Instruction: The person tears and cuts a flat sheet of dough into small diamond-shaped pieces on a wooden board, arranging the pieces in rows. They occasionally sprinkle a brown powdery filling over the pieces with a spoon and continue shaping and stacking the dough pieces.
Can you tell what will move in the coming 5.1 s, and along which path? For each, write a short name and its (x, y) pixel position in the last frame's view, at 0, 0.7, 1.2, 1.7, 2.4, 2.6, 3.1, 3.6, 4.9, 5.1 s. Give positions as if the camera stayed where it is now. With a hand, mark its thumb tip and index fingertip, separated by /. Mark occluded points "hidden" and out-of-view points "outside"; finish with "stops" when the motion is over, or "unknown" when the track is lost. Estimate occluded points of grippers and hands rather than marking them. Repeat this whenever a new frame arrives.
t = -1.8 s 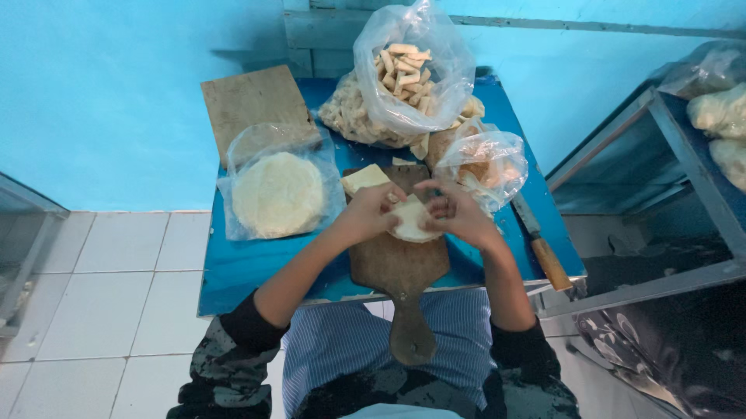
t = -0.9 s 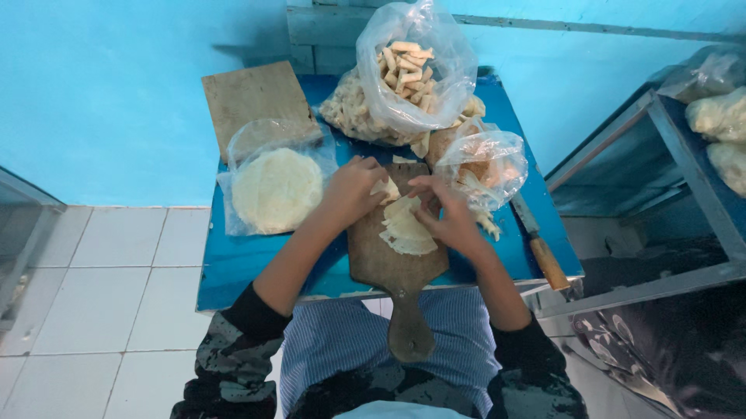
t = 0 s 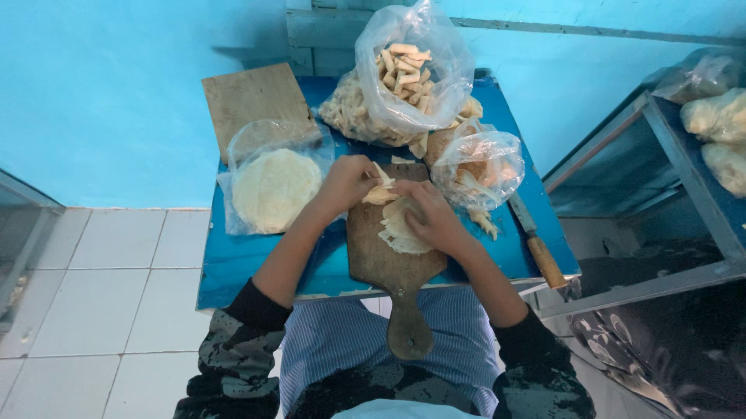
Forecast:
thin dough wrapper wedge: (381, 177) (333, 145) (343, 152) (410, 243) (413, 250) (411, 248) (409, 256) (409, 256) hidden hidden
thin dough wrapper wedge: hidden hidden hidden hidden hidden hidden (354, 183) (346, 159) (413, 263) (411, 262)
left hand: (379, 182)/(375, 177) (320, 120)/(322, 123) (333, 132)/(335, 127) (402, 246)/(401, 230) (401, 239)/(406, 217) (397, 237)/(399, 218) (357, 203)/(356, 185) (338, 161)/(335, 155) (397, 264)/(405, 233) (395, 261)/(400, 234)
right hand: (407, 215)/(393, 189) (407, 213)/(395, 189) (414, 192)/(414, 168) (426, 242)/(423, 216) (427, 246)/(434, 230) (426, 246)/(435, 229) (435, 253)/(448, 236) (448, 269)/(457, 253) (429, 265)/(439, 243) (425, 262)/(438, 241)

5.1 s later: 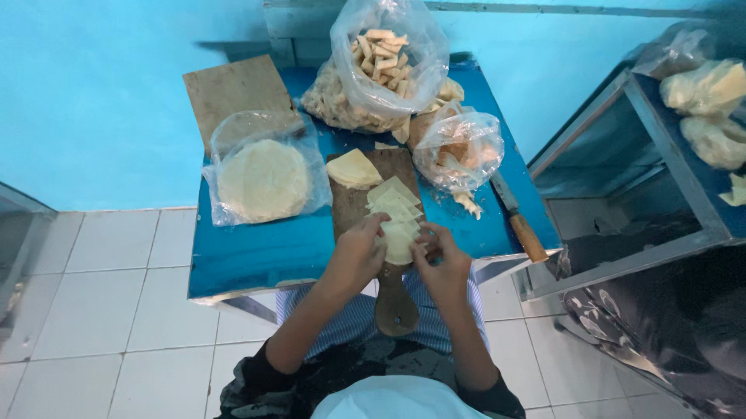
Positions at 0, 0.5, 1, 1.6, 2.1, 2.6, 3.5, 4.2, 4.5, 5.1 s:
thin dough wrapper wedge: hidden hidden (367, 165) (368, 169) (370, 173) (352, 156) (400, 231) (396, 250) stops
left hand: (383, 246)/(387, 219) (363, 182)/(363, 170) (358, 174)/(356, 171) (363, 169)/(360, 164) (365, 172)/(363, 169) (347, 133)/(343, 131) (404, 237)/(405, 222) (381, 254)/(382, 232) (382, 259)/(379, 237) (371, 264)/(366, 250)
right hand: (413, 246)/(424, 224) (411, 204)/(415, 181) (386, 193)/(380, 163) (389, 197)/(379, 165) (394, 190)/(388, 158) (385, 198)/(373, 166) (419, 221)/(417, 194) (407, 248)/(417, 210) (432, 244)/(437, 221) (473, 232)/(464, 216)

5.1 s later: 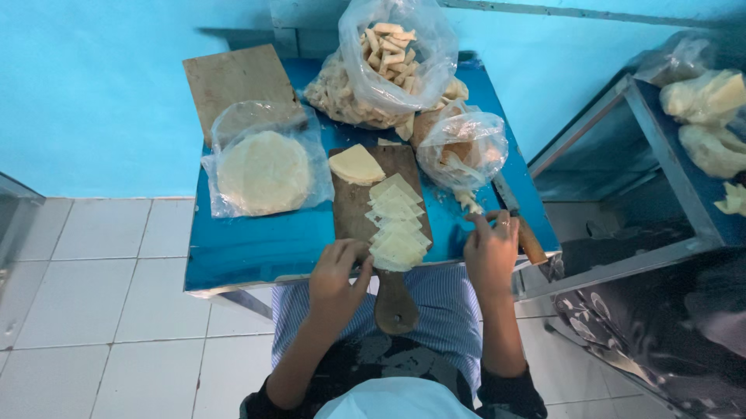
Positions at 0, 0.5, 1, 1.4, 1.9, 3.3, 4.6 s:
left hand: (370, 261)/(366, 247) (385, 271)/(384, 255) (384, 273)/(385, 255) (385, 273)/(386, 255) (383, 274)/(385, 255) (383, 274)/(385, 256) (384, 272)/(376, 250)
right hand: (473, 233)/(464, 216) (422, 252)/(404, 232) (428, 234)/(407, 217) (431, 230)/(411, 213) (419, 220)/(402, 198) (427, 205)/(407, 173) (486, 158)/(494, 141)

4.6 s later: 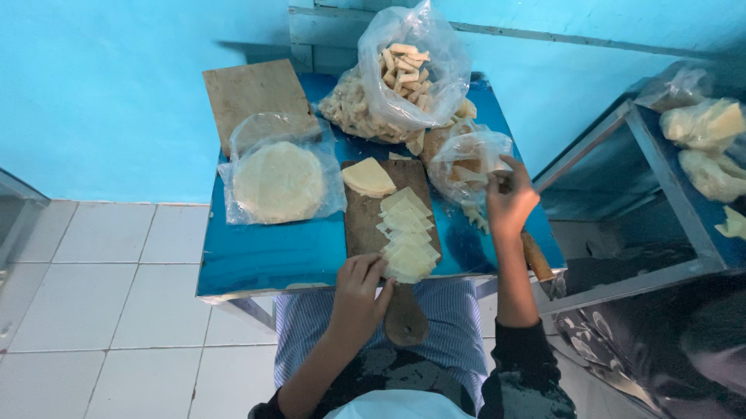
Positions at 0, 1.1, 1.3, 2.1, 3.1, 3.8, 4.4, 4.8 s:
thin dough wrapper wedge: (409, 264) (409, 264) (409, 264) (413, 267) (410, 269) (408, 268) (403, 282) (401, 277)
small plastic spoon: (480, 176) (416, 264) (414, 264) (490, 196) hidden hidden hidden hidden
left hand: (391, 284)/(384, 262) (389, 271)/(381, 255) (392, 271)/(385, 257) (397, 271)/(397, 258) (400, 279)/(401, 271) (399, 285)/(401, 273) (394, 301)/(398, 289) (394, 291)/(396, 280)
right hand: (493, 175)/(501, 159) (448, 271)/(463, 251) (451, 275)/(464, 257) (514, 216)/(533, 206) (414, 278)/(431, 262) (416, 281)/(420, 269) (408, 298)/(415, 285) (407, 288)/(410, 255)

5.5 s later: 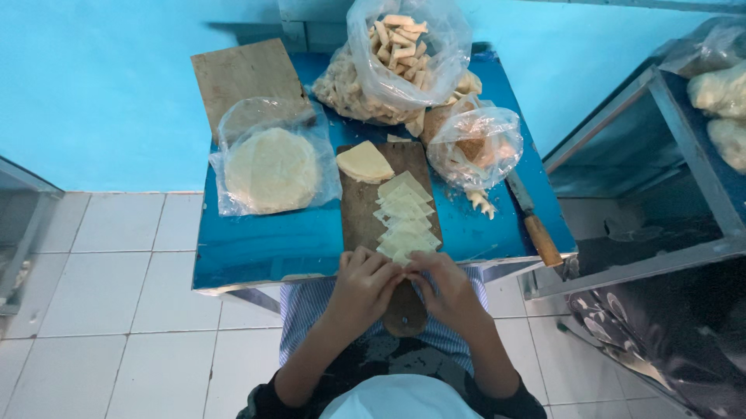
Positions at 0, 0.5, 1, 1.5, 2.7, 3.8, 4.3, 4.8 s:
small plastic spoon: hidden hidden hidden hidden (496, 126) (481, 156) (467, 199) (424, 243)
left hand: (398, 279)/(398, 270) (394, 273)/(395, 265) (395, 267)/(394, 260) (385, 257)/(388, 238) (389, 254)/(376, 227) (391, 257)/(379, 237) (387, 250)/(383, 237) (390, 256)/(397, 245)
right hand: (412, 277)/(414, 261) (413, 273)/(407, 248) (409, 272)/(411, 254) (408, 255)/(401, 227) (497, 130)/(513, 108) (513, 161)/(530, 137) (512, 202)/(528, 183) (467, 240)/(479, 224)

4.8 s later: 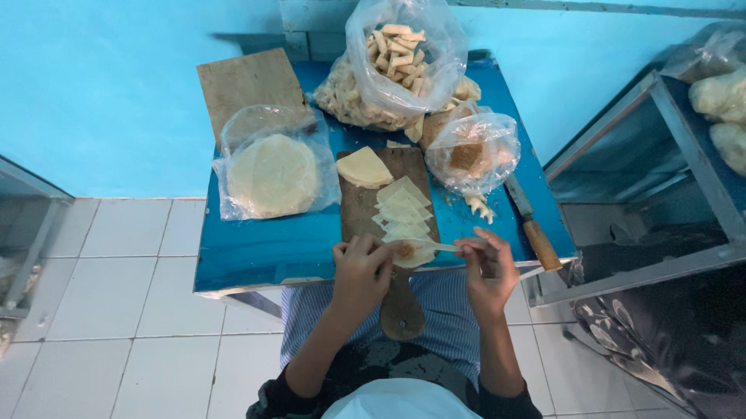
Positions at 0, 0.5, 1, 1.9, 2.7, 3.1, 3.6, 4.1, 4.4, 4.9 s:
small plastic spoon: (424, 248) (430, 245) (435, 246) (495, 170) hidden hidden hidden hidden hidden hidden
left hand: (390, 261)/(397, 249) (391, 266)/(411, 246) (393, 265)/(415, 249) (391, 256)/(394, 235) (400, 257)/(404, 241) (400, 262)/(402, 251) (399, 270)/(401, 255) stops
right hand: (467, 245)/(479, 229) (471, 247)/(484, 231) (477, 248)/(490, 233) (516, 179)/(538, 156) (421, 257)/(438, 237) (412, 264)/(420, 250) (418, 254)/(426, 240) (415, 270)/(420, 260) (418, 268)/(422, 257) (415, 261)/(417, 239)

